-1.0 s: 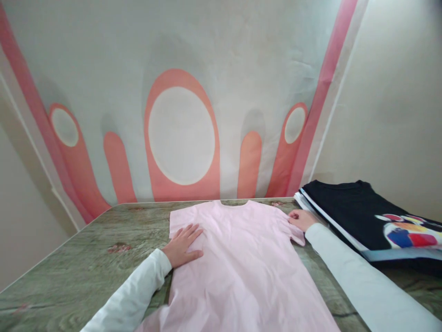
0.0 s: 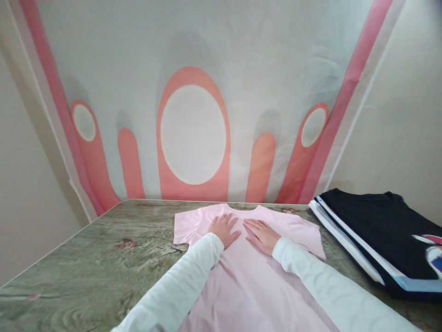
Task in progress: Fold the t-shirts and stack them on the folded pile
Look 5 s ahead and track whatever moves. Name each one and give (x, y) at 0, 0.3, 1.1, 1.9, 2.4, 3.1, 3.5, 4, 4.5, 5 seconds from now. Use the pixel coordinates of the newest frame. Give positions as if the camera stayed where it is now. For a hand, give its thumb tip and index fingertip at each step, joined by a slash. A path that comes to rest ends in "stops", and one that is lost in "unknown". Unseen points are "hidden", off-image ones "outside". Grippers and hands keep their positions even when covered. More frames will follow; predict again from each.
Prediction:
pink t-shirt: (249, 270) (253, 272) (252, 267) (236, 268) (236, 272) (243, 269) (248, 269) (244, 268) (245, 271) (247, 276)
left hand: (240, 232)/(237, 218) (236, 230)/(229, 216) (235, 231)/(221, 215) (201, 218)/(200, 210) (202, 217)/(200, 208) (200, 216)/(198, 207) (240, 219)/(242, 208) (284, 230)/(277, 216) stops
right hand: (248, 238)/(243, 224) (266, 214)/(267, 206) (227, 214)/(225, 207) (221, 216)/(220, 207) (233, 223)/(237, 210) (298, 215)/(299, 210) (298, 215)/(295, 213) (288, 221)/(288, 212) (287, 234)/(283, 223) (307, 236)/(299, 225)

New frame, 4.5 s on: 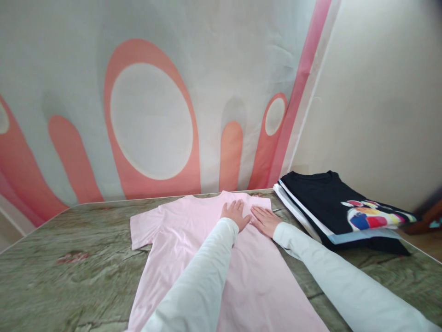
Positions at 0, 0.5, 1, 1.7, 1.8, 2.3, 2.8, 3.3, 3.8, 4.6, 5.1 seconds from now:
left hand: (251, 216)/(244, 202) (250, 214)/(243, 202) (253, 219)/(249, 208) (255, 224)/(250, 208) (255, 224)/(250, 208) (256, 227)/(255, 217) (257, 225)/(260, 225) (256, 225)/(261, 225) (256, 226)/(261, 224) (261, 232)/(259, 222) (260, 234)/(263, 222)
right hand: (252, 219)/(251, 209) (269, 218)/(263, 209) (270, 216)/(269, 218) (266, 218)/(265, 218) (268, 215)/(267, 217) (268, 214)/(267, 216) (264, 223)/(263, 225) (263, 225)/(262, 225) (267, 222)/(266, 224) (263, 220)/(265, 225) (266, 223)/(267, 224)

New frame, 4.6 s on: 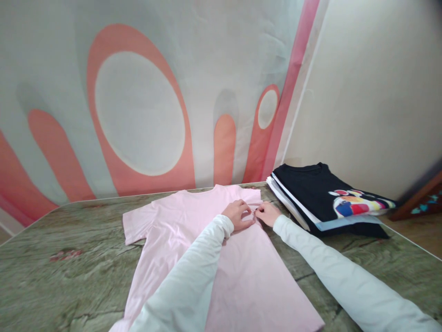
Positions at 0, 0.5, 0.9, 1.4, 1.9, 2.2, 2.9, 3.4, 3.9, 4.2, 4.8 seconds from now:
left hand: (253, 223)/(252, 214) (252, 225)/(256, 214) (245, 220)/(247, 208) (246, 220)/(247, 207) (245, 220)/(247, 207) (248, 209)/(245, 207) (248, 208)/(247, 205) (247, 209)/(250, 206) (246, 207)/(250, 207) (246, 208)/(251, 206) (248, 211)/(251, 203)
right hand: (256, 212)/(258, 217) (258, 214)/(260, 216) (261, 233)/(263, 231) (269, 241)/(267, 238) (277, 252)/(270, 237) (281, 255)/(272, 242) (286, 260)/(289, 263) (286, 259)/(288, 261) (293, 268)/(290, 262) (296, 269)/(293, 266) (295, 273)/(290, 277)

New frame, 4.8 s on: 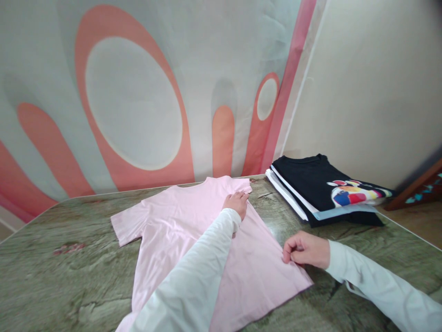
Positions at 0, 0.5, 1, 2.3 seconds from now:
left hand: (247, 203)/(250, 195) (247, 203)/(246, 201) (248, 203)/(249, 200) (260, 224)/(259, 210)
right hand: (292, 260)/(287, 264) (295, 269)/(287, 260) (298, 280)/(296, 276) (254, 195)/(247, 192)

